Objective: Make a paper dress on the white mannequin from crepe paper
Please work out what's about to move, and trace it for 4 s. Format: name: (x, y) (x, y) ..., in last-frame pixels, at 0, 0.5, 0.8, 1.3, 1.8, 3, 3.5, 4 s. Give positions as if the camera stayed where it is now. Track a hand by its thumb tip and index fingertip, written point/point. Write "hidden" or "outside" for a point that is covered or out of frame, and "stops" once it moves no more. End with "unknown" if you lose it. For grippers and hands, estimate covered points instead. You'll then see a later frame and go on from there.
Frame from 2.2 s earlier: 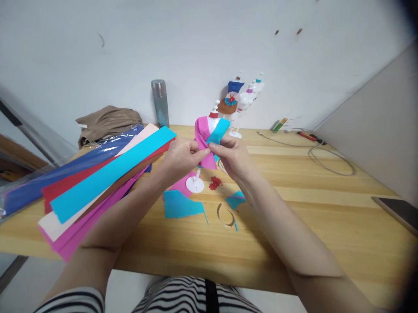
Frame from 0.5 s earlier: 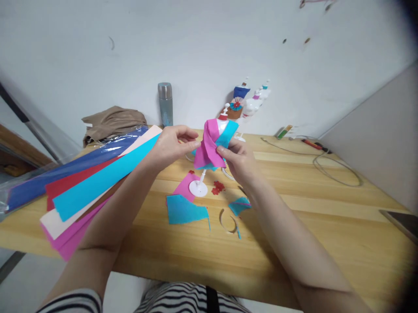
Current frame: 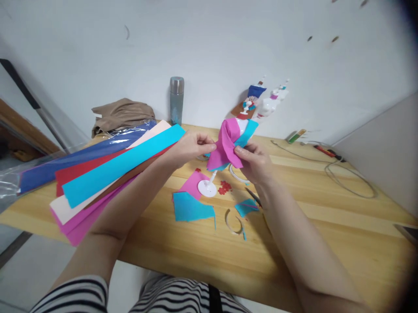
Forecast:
left hand: (216, 148)/(212, 153) (216, 146)/(224, 146) (218, 144)/(223, 145) (221, 144)/(223, 147) (209, 150)/(215, 150) unknown

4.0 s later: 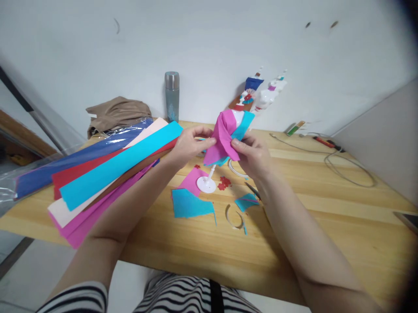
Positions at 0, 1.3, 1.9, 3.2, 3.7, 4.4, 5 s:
left hand: (218, 140)/(215, 139) (207, 121)/(210, 139) (215, 142)/(216, 143) (208, 147)/(206, 148) (201, 152)/(210, 149) (198, 165)/(201, 158) (198, 155)/(199, 148)

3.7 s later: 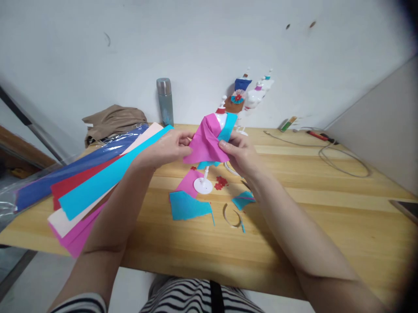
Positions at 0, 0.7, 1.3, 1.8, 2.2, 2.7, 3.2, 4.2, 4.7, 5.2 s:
left hand: (193, 155)/(201, 151) (192, 168)/(194, 161) (191, 158)/(192, 151) (206, 150)/(203, 142) (198, 157)/(193, 151) (191, 162)/(189, 160) (182, 154)/(187, 138) (203, 151)/(198, 156) (188, 127)/(185, 147) (202, 154)/(193, 156)
right hand: (215, 143)/(215, 139) (216, 142)/(213, 138) (215, 143)/(210, 139) (212, 144)/(208, 139) (210, 145)/(207, 142) stops

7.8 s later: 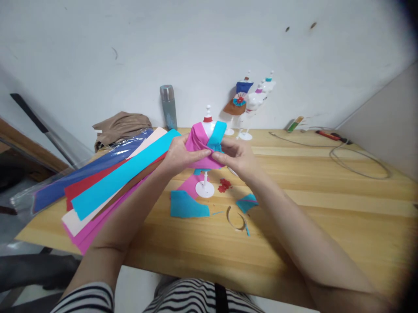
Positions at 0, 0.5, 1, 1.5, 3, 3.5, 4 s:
left hand: (215, 151)/(207, 144) (201, 143)/(200, 136) (193, 137)/(191, 138) (201, 147)/(195, 147) unknown
right hand: (208, 154)/(204, 149) (211, 149)/(207, 143) (213, 149)/(212, 145) stops

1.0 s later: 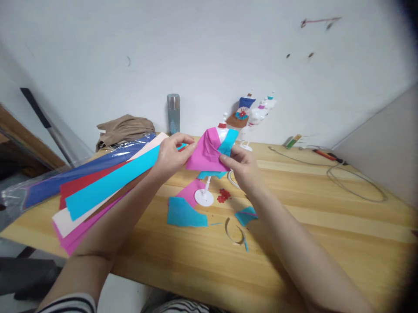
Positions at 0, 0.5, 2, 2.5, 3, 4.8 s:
left hand: (197, 144)/(195, 145) (206, 154)/(199, 154) unknown
right hand: (217, 157)/(215, 153) (216, 158)/(215, 152) (218, 163)/(216, 155) (217, 164)/(216, 155) (216, 163)/(214, 154) (217, 166)/(213, 156)

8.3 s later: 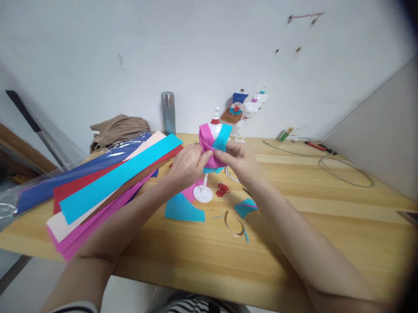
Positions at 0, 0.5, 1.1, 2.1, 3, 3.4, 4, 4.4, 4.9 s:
white mannequin with pink and turquoise paper dress: (212, 150) (212, 151) (211, 152) (209, 161) (210, 165) (190, 153) (202, 158) (202, 151) (207, 162)
left hand: (212, 150)/(198, 160) (213, 151)/(202, 162) (212, 150)/(201, 161) (218, 153)/(213, 166) (215, 154)/(208, 165) (183, 131)/(195, 153) (207, 148)/(200, 159) (206, 145)/(199, 155) (211, 152)/(206, 161)
right hand: (209, 152)/(209, 154) (210, 153)/(210, 155) (208, 154)/(209, 156) (210, 158)/(210, 158) (209, 160)/(212, 162) (221, 142)/(208, 152) (214, 150)/(216, 158) (214, 149)/(212, 151) (215, 150)/(224, 153)

